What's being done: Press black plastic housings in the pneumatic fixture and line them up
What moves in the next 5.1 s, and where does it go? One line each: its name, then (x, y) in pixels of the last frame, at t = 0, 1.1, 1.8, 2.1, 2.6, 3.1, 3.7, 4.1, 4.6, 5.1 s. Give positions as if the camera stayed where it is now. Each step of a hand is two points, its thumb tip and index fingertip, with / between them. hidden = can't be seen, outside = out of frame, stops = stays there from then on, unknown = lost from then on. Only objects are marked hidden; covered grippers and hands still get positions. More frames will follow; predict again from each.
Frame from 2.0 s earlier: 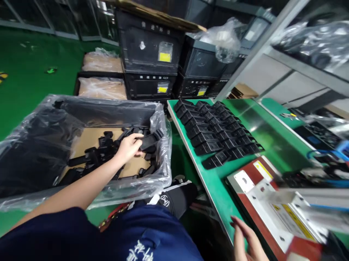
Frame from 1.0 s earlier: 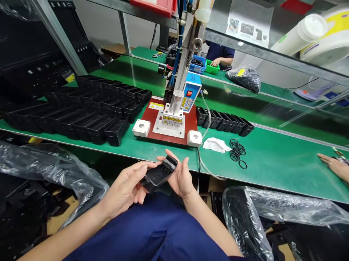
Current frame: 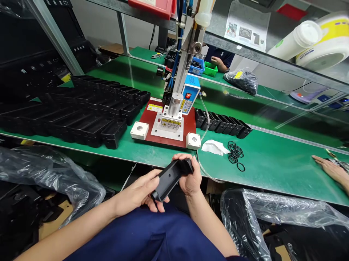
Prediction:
black plastic grille cover: (171, 178) (175, 131) (181, 99) (181, 99) (175, 98) stops
white cloth: (214, 148) (214, 148) (214, 148) (214, 148) (214, 148) (214, 148) (224, 147) (221, 148) (226, 133) (210, 142)
thin black ring: hidden hidden hidden hidden hidden (241, 153) (247, 135) (236, 141) (248, 148) (250, 153)
left hand: (161, 176)/(169, 174) (171, 136)/(165, 122) (169, 89)/(173, 88) (168, 88)/(170, 85) (152, 150)/(154, 148) (154, 150)/(156, 148) (153, 150)/(156, 148) (206, 156)/(209, 148) (220, 134)/(223, 135) (211, 169)/(214, 162)
right hand: (194, 156)/(182, 160) (182, 140)/(188, 124) (185, 102)/(188, 95) (184, 105)/(188, 94) (239, 155)/(237, 154) (247, 153)/(245, 152) (251, 132)/(248, 134) (242, 133)/(236, 136) (253, 146)/(250, 147) (258, 151)/(254, 151)

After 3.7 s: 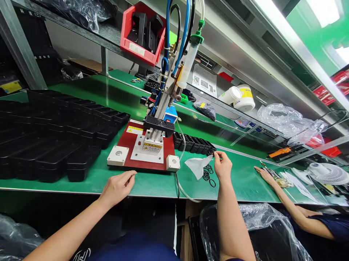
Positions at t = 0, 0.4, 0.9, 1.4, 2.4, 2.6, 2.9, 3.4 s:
white cloth: (197, 166) (197, 168) (202, 154) (191, 163) hidden hidden hidden hidden
thin black ring: (213, 155) (206, 161) (215, 165) (216, 169) hidden hidden hidden hidden
left hand: (133, 176)/(136, 173) (184, 177)/(187, 168) (194, 155)/(196, 156) (189, 189)/(191, 181) (108, 197)/(115, 194) (114, 192)/(121, 189) (119, 187)/(126, 185) (123, 164)/(126, 153)
right hand: (215, 152)/(213, 154) (209, 154)/(206, 156) (218, 163)/(215, 164) (221, 167)/(218, 167) (159, 127)/(157, 122) (157, 125)/(160, 115) (153, 130)/(155, 120) (173, 155)/(175, 146)

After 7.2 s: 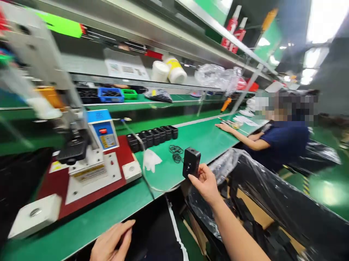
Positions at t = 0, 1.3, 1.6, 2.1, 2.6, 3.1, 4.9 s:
black plastic housing shell: (191, 163) (62, 206) (55, 135) (67, 136) (66, 136) (66, 138) hidden
left hand: (124, 232)/(131, 224) (43, 205)/(38, 195) (37, 134)/(36, 129) (38, 131)/(54, 130) (41, 137)/(55, 130) (49, 137)/(53, 131) unknown
right hand: (189, 175)/(195, 175) (83, 210)/(74, 188) (72, 144)/(70, 129) (82, 125)/(77, 127) (89, 128)/(78, 128) (88, 131)/(79, 128) unknown

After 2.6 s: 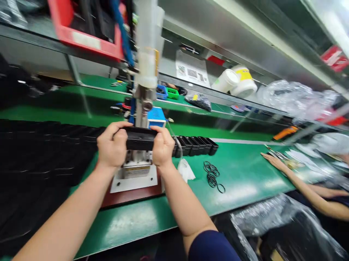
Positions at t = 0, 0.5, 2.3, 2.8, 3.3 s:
black plastic grille cover: (140, 144) (136, 144) hidden (178, 199) (176, 200)
black plastic housing shell: (140, 135) (137, 136) hidden hidden (172, 198)

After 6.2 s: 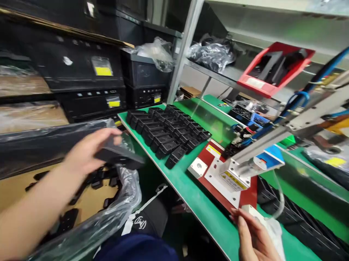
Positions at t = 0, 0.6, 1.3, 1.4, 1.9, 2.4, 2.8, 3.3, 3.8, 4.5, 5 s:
black plastic grille cover: hidden (230, 205) (230, 201) (235, 220) (249, 253) outside (240, 241) (236, 207) (269, 166) (255, 165) (255, 165)
right hand: (237, 220)/(238, 211) (231, 232)/(251, 219) (241, 244)/(242, 229) (248, 246)/(254, 224) outside/(242, 226) outside/(248, 233) (265, 250)/(239, 228) (244, 226)/(263, 214) (282, 175)/(283, 167) (288, 203)/(299, 195) outside

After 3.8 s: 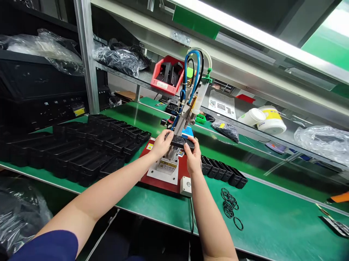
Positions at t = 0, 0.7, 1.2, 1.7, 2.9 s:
left hand: (170, 133)/(174, 135) (161, 147)/(160, 138) unknown
right hand: (185, 145)/(187, 139) (196, 161)/(201, 152) (225, 204)/(225, 207) (232, 198)/(230, 201) (189, 172)/(191, 165)

